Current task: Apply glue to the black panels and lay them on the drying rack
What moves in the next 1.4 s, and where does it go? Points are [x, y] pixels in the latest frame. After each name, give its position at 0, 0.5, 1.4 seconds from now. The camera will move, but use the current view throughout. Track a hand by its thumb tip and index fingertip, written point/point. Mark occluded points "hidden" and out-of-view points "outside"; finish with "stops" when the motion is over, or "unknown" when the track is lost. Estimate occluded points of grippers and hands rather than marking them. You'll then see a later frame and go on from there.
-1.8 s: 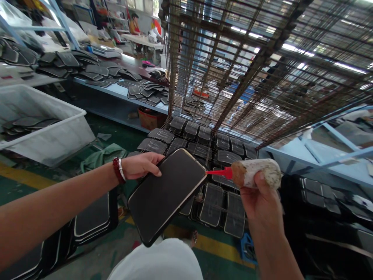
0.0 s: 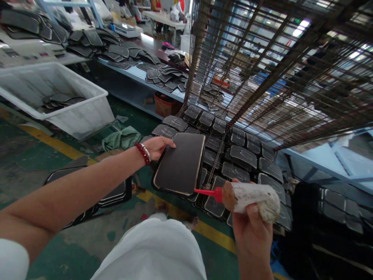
glue bottle with red nozzle: [248, 199] [217, 194] [250, 177]
black panel with pale edging: [180, 163] [181, 160] [197, 184]
left hand: [174, 149]/[181, 145] [172, 151]/[175, 146] [193, 165]/[196, 159]
right hand: [251, 201]/[255, 187] [227, 192]/[226, 186] [251, 183]/[263, 172]

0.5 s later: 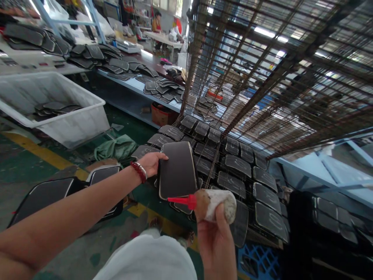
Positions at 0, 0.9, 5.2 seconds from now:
glue bottle with red nozzle: [213, 205] [244, 187] [244, 212]
black panel with pale edging: [178, 170] [193, 195] hidden
left hand: [169, 161]/[172, 156] [189, 176]/[192, 169] unknown
right hand: [223, 202]/[222, 196] [245, 193]/[256, 182] [250, 209]/[246, 207]

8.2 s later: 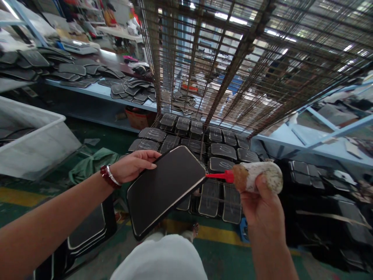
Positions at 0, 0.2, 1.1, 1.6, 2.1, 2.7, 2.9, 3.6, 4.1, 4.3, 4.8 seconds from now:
glue bottle with red nozzle: [256, 177] [250, 176] [223, 186] [218, 191] [236, 181] [217, 193] [212, 196] [208, 189] [194, 184] [205, 186] [198, 186]
black panel with pale edging: [166, 189] [168, 190] [166, 180] [162, 172] [169, 167] [170, 165] [169, 166] [158, 155] [178, 161] [182, 165] [164, 172]
left hand: [156, 169]/[163, 160] [160, 169]/[164, 159] [157, 163]/[159, 156] [151, 158]/[152, 151] [150, 166]/[154, 160] [152, 167]/[153, 160] [152, 168]/[153, 161] [151, 166]/[149, 158] [176, 183]/[178, 181] [148, 198]/[149, 195] [154, 170]/[163, 162]
right hand: [260, 174]/[259, 170] [253, 173]/[254, 169] [225, 186]/[231, 174] [218, 193]/[226, 177] [235, 181]/[247, 171] [217, 196]/[228, 184] [214, 198]/[223, 185] [213, 186]/[208, 181] [202, 182]/[198, 175] [213, 182]/[206, 174] [205, 180]/[199, 171]

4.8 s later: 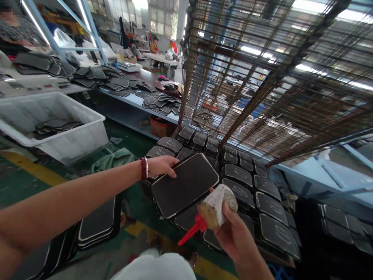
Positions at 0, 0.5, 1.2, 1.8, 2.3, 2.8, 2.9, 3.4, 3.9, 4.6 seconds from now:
glue bottle with red nozzle: [217, 207] [269, 187] [265, 191] [251, 198] [241, 211] [236, 226] [236, 229] [230, 227] [233, 193] [234, 204]
black panel with pale edging: [185, 184] [177, 194] [179, 193] [180, 197] [177, 199] [176, 197] [176, 195] [174, 183] [189, 212] [186, 209]
left hand: [177, 181]/[185, 174] [166, 185]/[178, 180] [170, 182]/[182, 176] [174, 182]/[185, 176] [173, 183]/[184, 177] [171, 181]/[179, 177] [171, 181]/[179, 176] [168, 174]/[173, 170] [182, 199]/[187, 191] [182, 196]/[187, 188]
right hand: [226, 203]/[218, 191] [272, 186]/[275, 173] [267, 188]/[270, 184] [255, 197]/[256, 191] [245, 209]/[246, 199] [237, 227]/[245, 208] [235, 231]/[244, 210] [231, 228]/[237, 216] [235, 193]/[242, 188] [234, 210]/[244, 197]

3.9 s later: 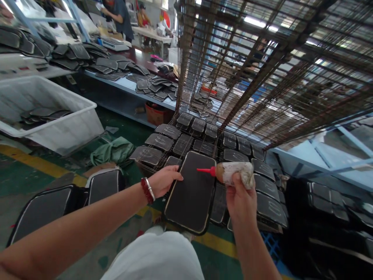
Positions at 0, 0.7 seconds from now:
glue bottle with red nozzle: [234, 173] [235, 183]
right hand: [237, 173]/[243, 169] [236, 188]/[244, 176]

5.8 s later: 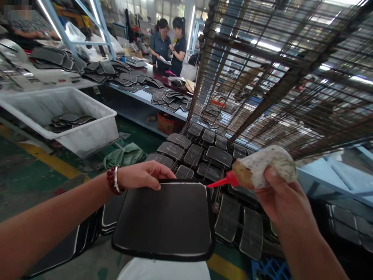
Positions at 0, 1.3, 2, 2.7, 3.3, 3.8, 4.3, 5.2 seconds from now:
glue bottle with red nozzle: [262, 169] [257, 179] [264, 185] [247, 188] [230, 200] [229, 205] [254, 196] [252, 195]
black panel with pale edging: [165, 219] [168, 200] [178, 192] [179, 191] [178, 185] [175, 176] [186, 173] [186, 174]
left hand: [159, 193]/[177, 184] [164, 177]/[177, 172] [167, 172]/[176, 162] [171, 172]/[177, 162] [171, 169]/[174, 160] [165, 164]/[168, 156] [170, 173]/[170, 165] [170, 174]/[168, 168]
right hand: [267, 166]/[265, 156] [260, 179]/[259, 164] [270, 182]/[268, 177] [250, 186]/[252, 181] [232, 200]/[236, 188] [230, 208]/[236, 193] [251, 197]/[266, 189] [248, 197]/[264, 190]

